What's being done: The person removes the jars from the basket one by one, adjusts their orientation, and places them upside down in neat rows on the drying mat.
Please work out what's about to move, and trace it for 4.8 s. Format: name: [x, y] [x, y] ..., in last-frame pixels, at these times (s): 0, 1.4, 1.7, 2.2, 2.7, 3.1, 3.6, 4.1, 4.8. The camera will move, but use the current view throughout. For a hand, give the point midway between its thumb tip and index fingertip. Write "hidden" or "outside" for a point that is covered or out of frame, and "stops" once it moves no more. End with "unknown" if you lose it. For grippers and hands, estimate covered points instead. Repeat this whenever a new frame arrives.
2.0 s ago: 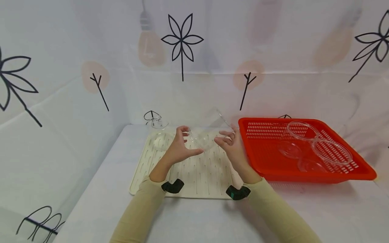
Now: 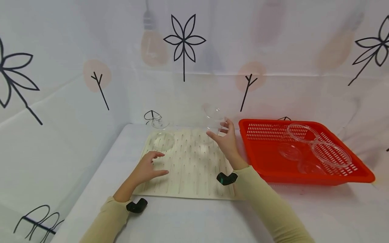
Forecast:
clear plastic jar: [212, 124] [208, 134] stops
left hand: [171, 164] [141, 183] stops
right hand: [223, 125] [219, 132] [218, 132] [219, 130] [221, 122] [229, 116] [244, 114] [265, 112] [291, 116]

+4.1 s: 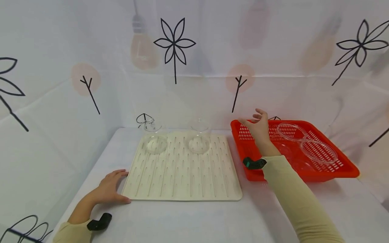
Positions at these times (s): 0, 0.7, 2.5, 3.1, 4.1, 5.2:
clear plastic jar: [286, 141] [286, 141] [261, 141] [255, 140] [253, 137] [257, 131]
right hand: [255, 113] [280, 115] [282, 126] [271, 135] [263, 132] [270, 128]

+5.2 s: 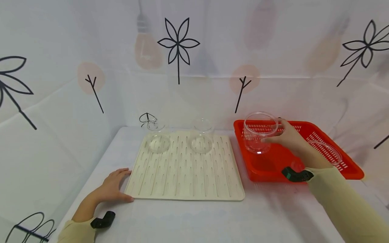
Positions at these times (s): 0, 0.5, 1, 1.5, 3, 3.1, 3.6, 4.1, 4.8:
clear plastic jar: [260, 132] [259, 131] [254, 128] [247, 124] [223, 125] [222, 125] [216, 127] [210, 131] [206, 136]
right hand: [274, 129] [272, 128] [267, 125] [260, 124] [235, 127] [233, 127] [226, 130] [221, 134] [214, 139]

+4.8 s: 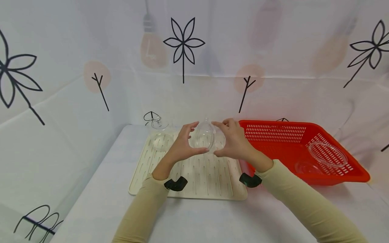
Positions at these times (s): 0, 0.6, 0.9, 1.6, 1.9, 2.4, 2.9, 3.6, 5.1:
clear plastic jar: [210, 135] [209, 138] [210, 138] [210, 135] [210, 133] [210, 131] [209, 130] [208, 132] [192, 135]
left hand: [209, 136] [211, 138] [207, 138] [200, 136] [198, 136] [198, 136] [198, 138] [198, 144] [156, 175]
right hand: [218, 138] [217, 140] [222, 135] [229, 133] [230, 136] [225, 140] [227, 134] [221, 131] [204, 135]

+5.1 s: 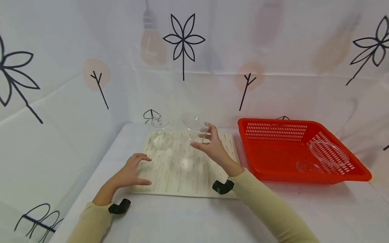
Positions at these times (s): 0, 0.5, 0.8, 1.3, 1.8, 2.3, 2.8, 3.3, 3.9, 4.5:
clear plastic jar: [192, 134] [180, 141] [170, 146] [158, 153] [154, 160] stops
left hand: [156, 173] [145, 182] [141, 182] stops
right hand: [204, 133] [192, 138] [183, 141] [170, 149] [167, 153] [173, 148] [184, 142] [201, 134] [223, 126] [248, 116]

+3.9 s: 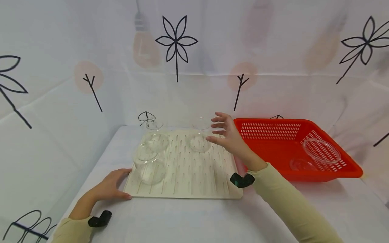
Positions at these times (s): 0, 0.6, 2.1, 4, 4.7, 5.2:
clear plastic jar: [312, 158] [312, 158] [312, 158] hidden [260, 139] [255, 137]
right hand: [217, 126] [241, 115] [318, 115] unknown

